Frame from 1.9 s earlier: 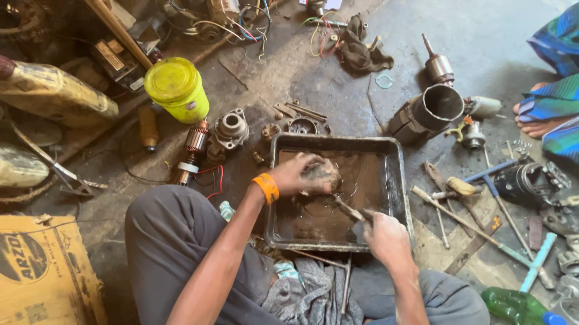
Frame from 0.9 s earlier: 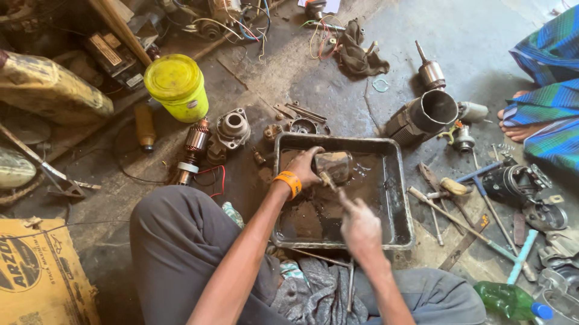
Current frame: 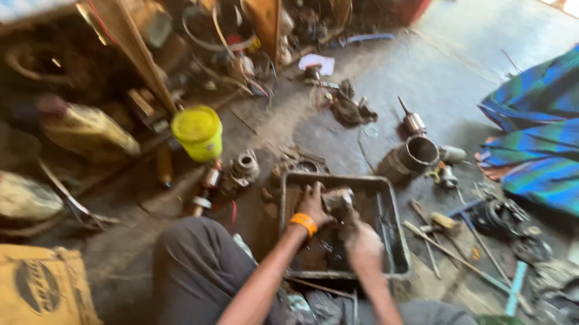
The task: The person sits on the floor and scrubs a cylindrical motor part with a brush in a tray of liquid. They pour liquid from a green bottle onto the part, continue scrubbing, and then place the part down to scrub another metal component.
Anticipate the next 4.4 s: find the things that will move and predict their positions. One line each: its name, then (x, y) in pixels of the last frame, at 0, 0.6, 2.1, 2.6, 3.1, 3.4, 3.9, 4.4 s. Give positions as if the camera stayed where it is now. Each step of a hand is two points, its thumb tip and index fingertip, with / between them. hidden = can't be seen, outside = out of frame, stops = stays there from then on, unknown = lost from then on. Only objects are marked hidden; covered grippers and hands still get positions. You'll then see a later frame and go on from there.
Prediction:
cylindrical metal motor part: (337, 201) (340, 198) (345, 199) (342, 197) (348, 205) (348, 200) (340, 205) (339, 206)
small scrubbing brush: (350, 209) (358, 238) (343, 222) (364, 213) (358, 218) (354, 217) (357, 205) (334, 216)
left hand: (335, 220)/(321, 182) (336, 221)/(324, 187) (334, 213)/(326, 187) (340, 215)/(326, 187) (342, 221)/(332, 189) (336, 217)/(335, 185) (321, 217)/(327, 186) (330, 223)/(326, 191)
right hand: (350, 233)/(350, 219) (367, 252)/(370, 244) (360, 236)/(358, 221) (368, 235)/(369, 225) (364, 234)/(359, 227) (365, 236)/(363, 225) (351, 230)/(351, 212) (351, 237)/(347, 220)

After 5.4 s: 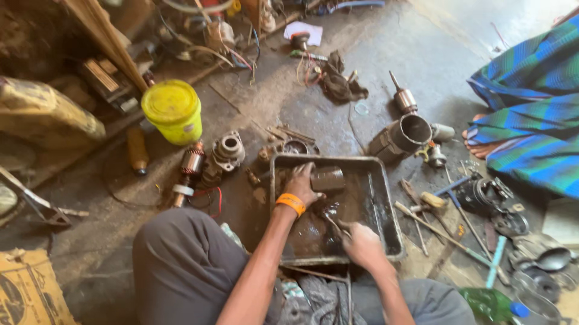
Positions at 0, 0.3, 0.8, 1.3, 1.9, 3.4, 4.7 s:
cylindrical metal motor part: (327, 179) (327, 180) (328, 181) (331, 184) (335, 191) (329, 188) (330, 200)
small scrubbing brush: (334, 224) (322, 196) (346, 188) (336, 190) (326, 201) (332, 196) (367, 206)
left hand: (321, 195)/(313, 164) (320, 197)/(316, 164) (318, 197)/(314, 167) (315, 195)/(313, 159) (324, 200)/(314, 182) (307, 192)/(307, 181) (319, 166)/(308, 160)
right hand: (351, 232)/(351, 221) (341, 215)/(340, 199) (338, 206)/(336, 198) (344, 207)/(343, 200) (335, 216)/(332, 203) (345, 214)/(344, 202) (371, 227)/(371, 211)

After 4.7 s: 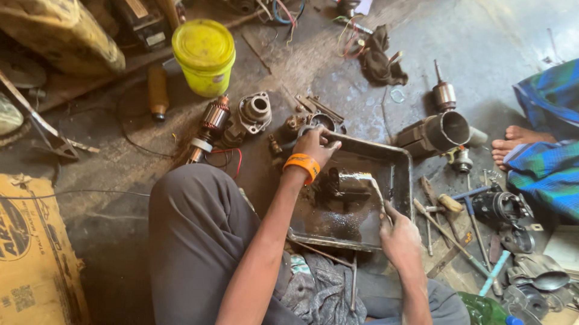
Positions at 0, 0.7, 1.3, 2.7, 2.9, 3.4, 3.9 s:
cylindrical metal motor part: (348, 185) (348, 185) (353, 188) (348, 168) (349, 167) (353, 174) (349, 175)
small scrubbing brush: (380, 197) (369, 199) (377, 193) (342, 185) (336, 184) (347, 187) (363, 179)
left hand: (340, 147)/(329, 138) (354, 156)/(344, 149) (353, 188)/(350, 176) (337, 178)/(339, 151) (337, 178)/(340, 155) (333, 181)/(338, 157) (335, 187)/(336, 148)
right hand: (381, 218)/(383, 202) (377, 217)/(381, 203) (372, 214)/(373, 200) (352, 209)/(351, 187) (346, 209)/(347, 193) (359, 205)/(358, 193) (361, 197)/(361, 187)

